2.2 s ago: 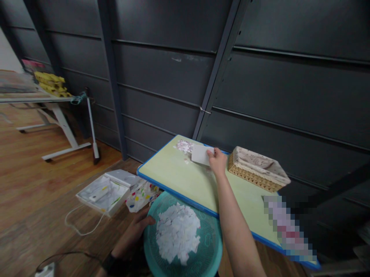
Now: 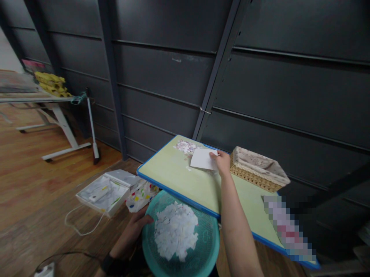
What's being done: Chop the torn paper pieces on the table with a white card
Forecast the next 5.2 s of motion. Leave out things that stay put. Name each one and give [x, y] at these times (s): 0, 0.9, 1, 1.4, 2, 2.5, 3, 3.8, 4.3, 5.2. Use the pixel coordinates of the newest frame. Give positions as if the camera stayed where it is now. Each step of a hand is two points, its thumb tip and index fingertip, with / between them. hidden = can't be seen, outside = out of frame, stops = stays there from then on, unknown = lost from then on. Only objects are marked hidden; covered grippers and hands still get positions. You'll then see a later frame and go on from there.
white card: [203, 159] [204, 157] [203, 157] [201, 157] [197, 162] [195, 171] [191, 177] [196, 165] [201, 153] [201, 157]
teal plastic basin of paper scraps: [180, 235] [181, 235] [181, 235] [181, 235] [181, 235] [181, 235] [181, 236] [179, 235] [180, 236] [187, 245]
small white paper scrap: [189, 168] [188, 166] [188, 166] [187, 168] [185, 173] [182, 194] [180, 197] hidden hidden hidden
left hand: [154, 218]/[158, 204] [155, 219]/[158, 205] [155, 219]/[159, 205] [154, 219]/[159, 204] [154, 219]/[159, 204] [153, 218]/[158, 203] [153, 217]/[158, 203] [152, 217]/[157, 203] [153, 218]/[157, 203] [160, 227]/[168, 216]
right hand: [211, 154]/[211, 156] [211, 152]/[211, 154] [211, 152]/[210, 154] [208, 152]/[207, 153] [203, 156]/[205, 159] [198, 164]/[199, 164] [194, 170]/[196, 170] [199, 159]/[201, 160] [210, 151]/[210, 153] [207, 153]/[209, 157]

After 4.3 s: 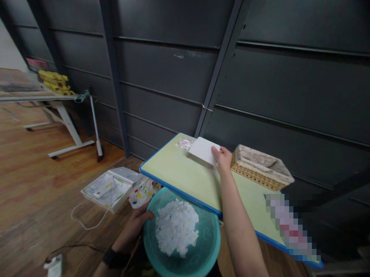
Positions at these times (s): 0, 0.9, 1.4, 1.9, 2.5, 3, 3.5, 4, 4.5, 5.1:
white card: [203, 151] [203, 155] [190, 161] [189, 161] [177, 154] [189, 155] [175, 163] [174, 162] [203, 145] [200, 152]
teal plastic basin of paper scraps: [182, 232] [189, 240] hidden hidden [208, 252] [205, 250] [207, 252] [207, 251] [205, 256] [203, 253]
left hand: [155, 214]/[160, 200] [162, 223]/[171, 212] unknown
right hand: [212, 149]/[212, 151] [209, 151]/[211, 155] [198, 161]/[203, 160] [195, 161]/[201, 160] [186, 154]/[189, 155] [196, 153]/[198, 155] [182, 163]/[189, 163] [182, 162]/[186, 162] [209, 147]/[208, 149] [207, 151]/[207, 152]

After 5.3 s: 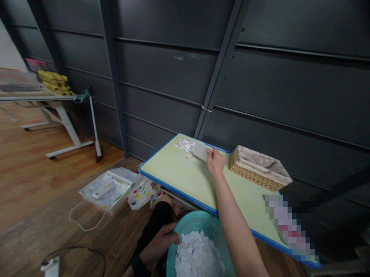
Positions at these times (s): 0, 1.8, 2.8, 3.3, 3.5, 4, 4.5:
left hand: [178, 245]/[187, 235] [179, 245]/[188, 238] [182, 235]/[186, 239] [181, 238]/[184, 238] [181, 239]/[185, 238] [183, 235]/[187, 239] unknown

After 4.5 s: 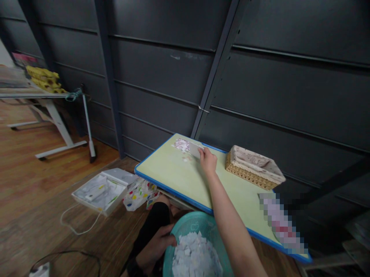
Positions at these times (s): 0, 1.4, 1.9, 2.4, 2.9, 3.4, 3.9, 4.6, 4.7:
white card: [196, 151] [185, 154] [196, 154] [194, 156] [190, 157] [191, 161] [188, 169] stops
teal plastic basin of paper scraps: hidden hidden [183, 238] [176, 227] [172, 220] [173, 221] [174, 224] stops
small white paper scrap: [186, 160] [186, 160] [186, 160] [186, 160] [179, 166] [178, 174] [175, 184] hidden hidden
right hand: [200, 150]/[200, 152] [193, 152]/[193, 156] [205, 150]/[204, 155] [202, 151]/[202, 156] [197, 151]/[200, 158] [197, 153]/[201, 158] [190, 160]/[193, 163] stops

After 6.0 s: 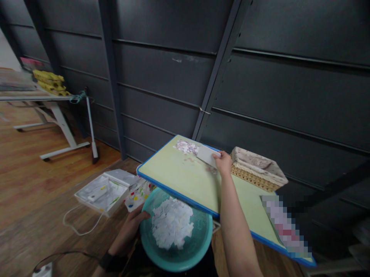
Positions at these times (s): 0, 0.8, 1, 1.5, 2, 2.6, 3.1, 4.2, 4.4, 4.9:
white card: [207, 155] [178, 161] [189, 161] [221, 158] [212, 160] [209, 152] [195, 150] [197, 151] stops
teal plastic basin of paper scraps: [176, 228] [177, 232] [178, 233] [179, 234] [179, 235] [181, 234] [183, 236] stops
left hand: [150, 213]/[153, 199] [151, 216]/[155, 202] [152, 217]/[157, 203] [154, 218]/[158, 206] [155, 218]/[160, 206] [156, 218]/[161, 207] [157, 220]/[162, 207] stops
right hand: [215, 155]/[215, 155] [174, 171]/[172, 165] [186, 168]/[183, 167] [225, 161]/[221, 159] [221, 164]/[217, 163] [218, 151]/[215, 147] [201, 149]/[201, 147] [203, 150]/[203, 147] stops

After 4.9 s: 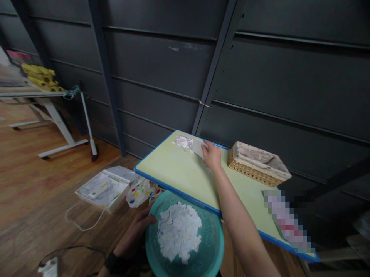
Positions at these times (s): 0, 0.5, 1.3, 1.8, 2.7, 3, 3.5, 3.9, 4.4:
white card: [199, 148] [199, 148] [199, 152] [198, 152] [200, 153] [200, 154] [201, 153] [195, 157] [190, 159]
teal plastic basin of paper scraps: [184, 235] [185, 235] [185, 235] [185, 236] [186, 236] [184, 232] [177, 227] [173, 225] [170, 223]
small white paper scrap: hidden hidden hidden hidden [188, 156] [184, 161] [184, 160] [180, 163] [175, 167]
left hand: [157, 218]/[163, 207] [158, 219]/[164, 205] [157, 219]/[163, 206] [158, 219]/[163, 207] [158, 219]/[163, 207] [157, 217]/[161, 203] [150, 212]/[154, 198] [147, 211]/[150, 199] [145, 210]/[146, 196]
right hand: [204, 146]/[203, 143] [204, 146]/[203, 143] [206, 147]/[206, 144] [206, 146]/[205, 144] [206, 147]/[206, 144] [206, 147]/[206, 145] [208, 147]/[207, 145] [201, 150]/[199, 148] [195, 152]/[195, 150]

